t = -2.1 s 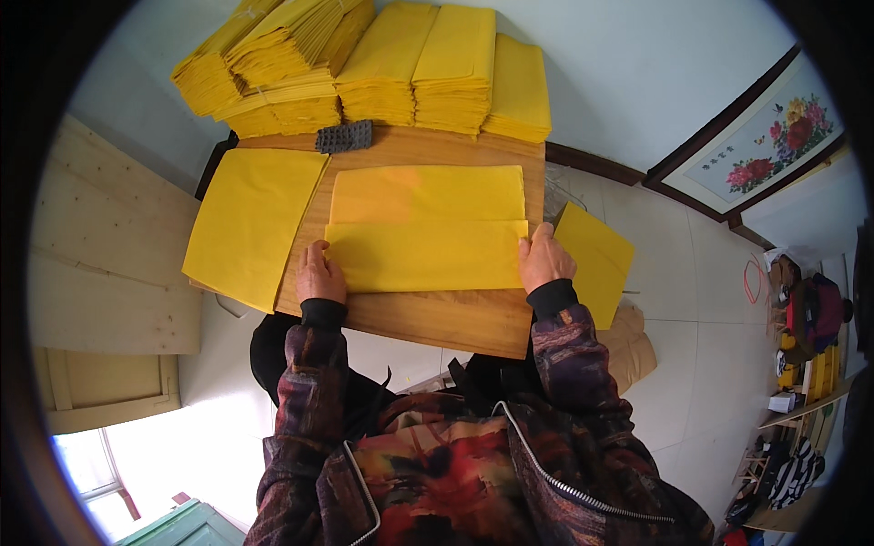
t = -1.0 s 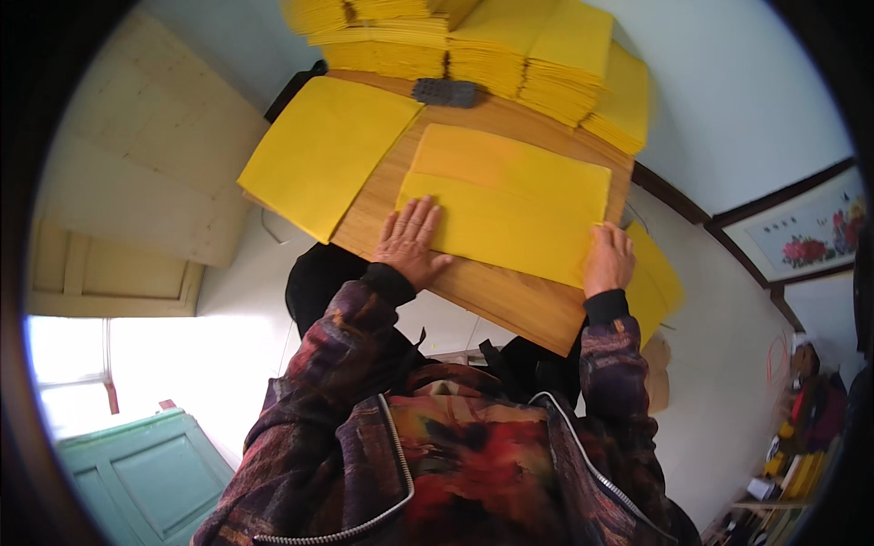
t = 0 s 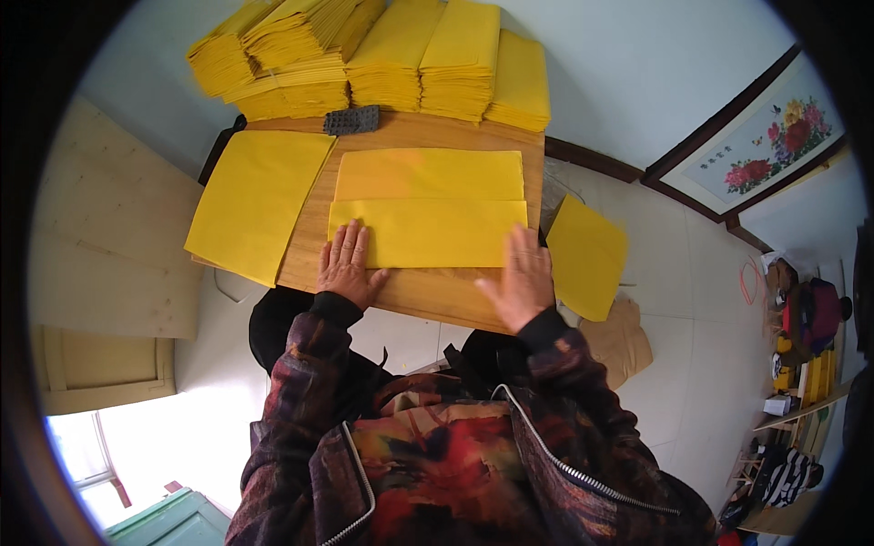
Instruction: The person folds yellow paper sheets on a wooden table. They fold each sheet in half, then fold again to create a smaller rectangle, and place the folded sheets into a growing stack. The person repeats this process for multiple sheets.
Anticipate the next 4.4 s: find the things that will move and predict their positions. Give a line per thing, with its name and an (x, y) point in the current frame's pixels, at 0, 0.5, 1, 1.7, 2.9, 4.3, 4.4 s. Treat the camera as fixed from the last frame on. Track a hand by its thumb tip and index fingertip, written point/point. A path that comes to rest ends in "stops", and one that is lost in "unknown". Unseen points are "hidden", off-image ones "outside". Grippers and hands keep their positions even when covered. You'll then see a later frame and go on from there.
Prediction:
right hand: (477, 284)/(507, 236) (484, 296)/(512, 246) (460, 255)/(479, 210) (473, 253)/(495, 208) (418, 298)/(430, 243) (458, 294)/(459, 248) (460, 293)/(460, 248)

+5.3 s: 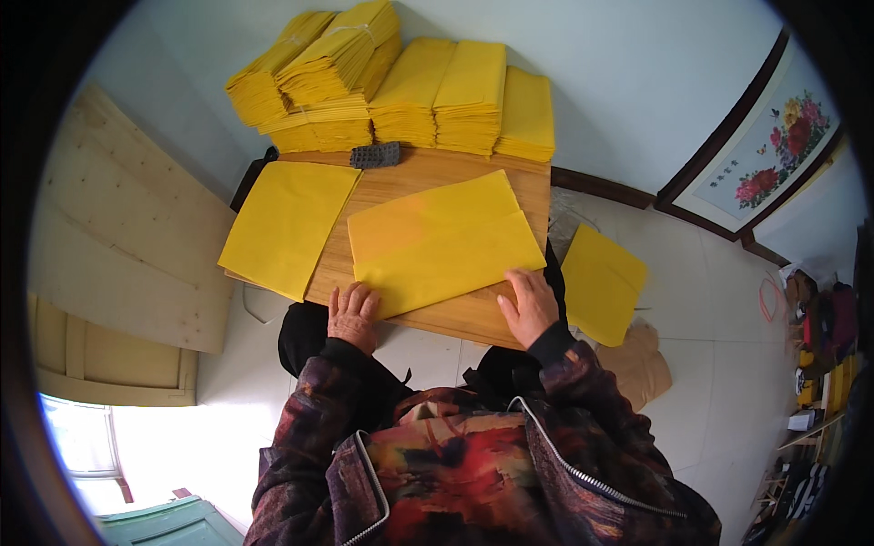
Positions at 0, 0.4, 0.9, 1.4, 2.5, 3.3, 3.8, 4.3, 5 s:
thin bunch of yellow paper sheets with an orange patch: (442, 246) (451, 257) (444, 266) (445, 276) stops
left hand: (373, 319)/(377, 293) (420, 348)/(431, 336) (445, 346)/(446, 326) (383, 329)/(383, 288) (408, 299)/(400, 261) (409, 302)/(399, 261) (413, 303)/(401, 263) (442, 255)/(425, 220) unknown
right hand: (503, 300)/(511, 275) (471, 339)/(469, 309) (529, 281)/(524, 283) (517, 277)/(518, 258) (538, 256)/(540, 259) (536, 247)/(544, 246) (477, 274)/(489, 234) (483, 276)/(498, 234) (445, 269)/(467, 226)

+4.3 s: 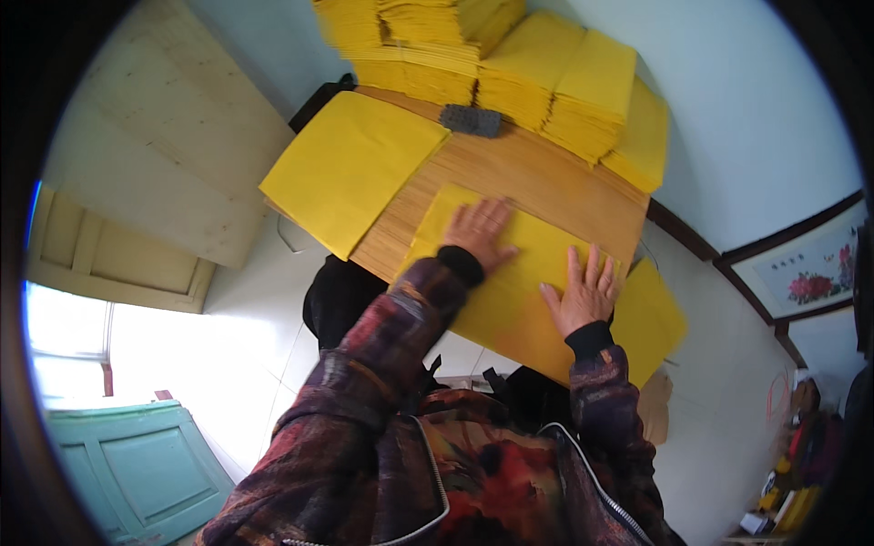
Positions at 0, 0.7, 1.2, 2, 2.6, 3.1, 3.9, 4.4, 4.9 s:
right hand: (546, 288)/(576, 250) (511, 268)/(547, 229) (562, 361)/(596, 316) (563, 376)/(573, 352) (586, 350)/(587, 338) (589, 317)/(592, 324) (593, 306)/(600, 320) (600, 317)/(602, 321) (592, 322)/(603, 319)

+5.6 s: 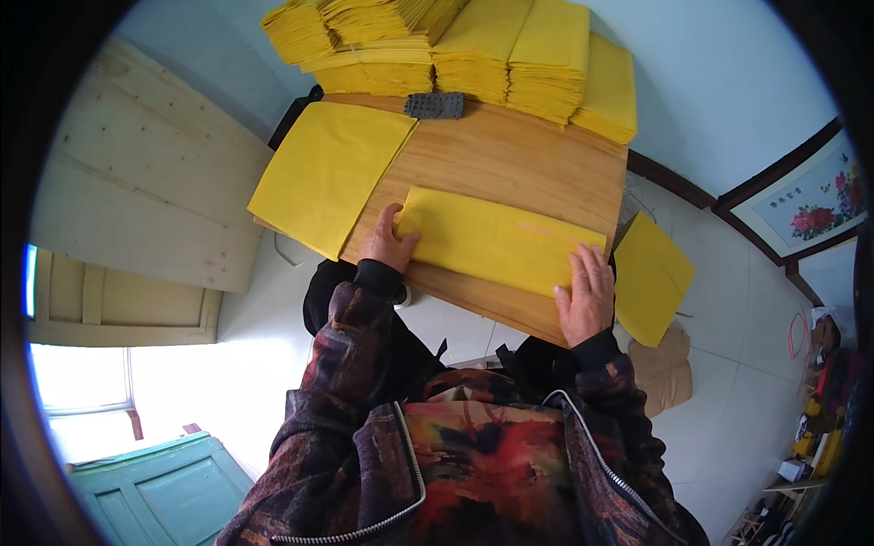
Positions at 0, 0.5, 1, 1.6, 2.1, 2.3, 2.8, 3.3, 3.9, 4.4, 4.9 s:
thin bunch of yellow paper sheets with an orange patch: (500, 244) (500, 243) (499, 243) (500, 243) (501, 248) (501, 248) (500, 254) (498, 272) stops
left hand: (415, 237)/(396, 208) (406, 235)/(392, 206) (405, 236)/(391, 209) (407, 234)/(393, 207) (405, 269)/(390, 212) (399, 263)/(386, 210) (399, 264)/(396, 223) (393, 275)/(401, 257) (402, 289)/(407, 273) (400, 291)/(404, 273) (397, 282)/(405, 267)
right hand: (557, 291)/(577, 257) (520, 301)/(551, 255) (520, 295)/(545, 255) (580, 297)/(599, 288) (573, 318)/(594, 296) (572, 312)/(592, 285) (570, 318)/(602, 277) (591, 342)/(599, 299) (590, 326)/(593, 297) (612, 320)/(599, 291) (604, 320)/(593, 297)

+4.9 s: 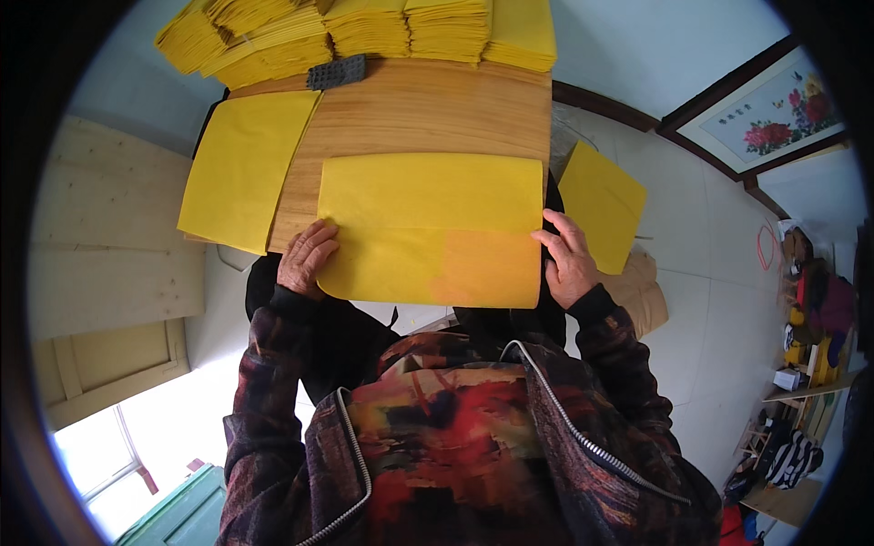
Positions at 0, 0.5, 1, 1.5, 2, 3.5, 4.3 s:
thin bunch of yellow paper sheets with an orange patch: (432, 228) (430, 214) (431, 202) stops
left hand: (331, 262)/(334, 245) (328, 255)/(328, 243) (316, 233)/(318, 223) (324, 218)/(315, 227) (327, 217)/(310, 219) (335, 216)/(320, 223) (334, 209)/(320, 217)
right hand: (556, 257)/(538, 235) (544, 268)/(537, 241) (532, 246)/(536, 239) (531, 230)/(535, 241) (529, 228)/(541, 242) (534, 222)/(530, 219) (540, 230)/(533, 224)

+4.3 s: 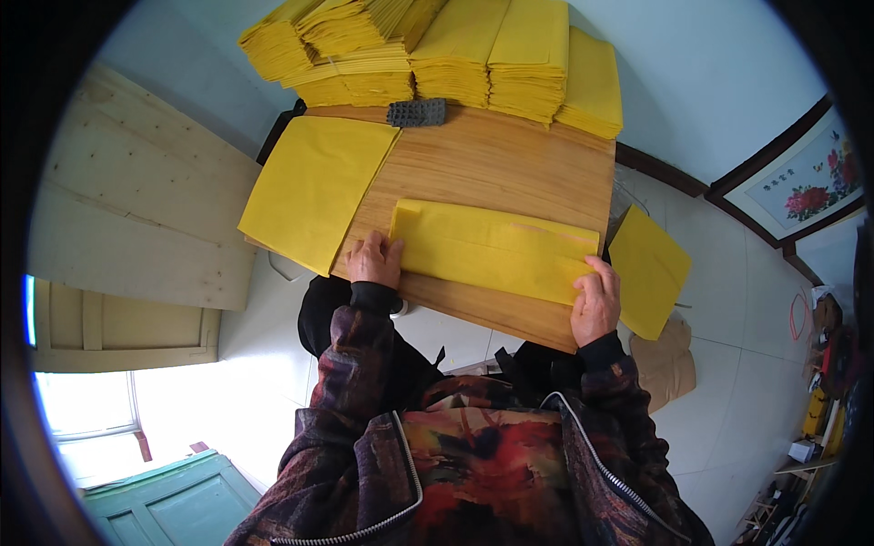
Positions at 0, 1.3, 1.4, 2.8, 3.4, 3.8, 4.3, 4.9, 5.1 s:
right hand: (589, 293)/(584, 286) (580, 285)/(574, 262) (581, 285)/(574, 262) (557, 286)/(552, 257) (460, 291)/(469, 247) (517, 275)/(523, 231) (475, 302)/(472, 264) (505, 282)/(506, 244) (511, 277)/(519, 239)

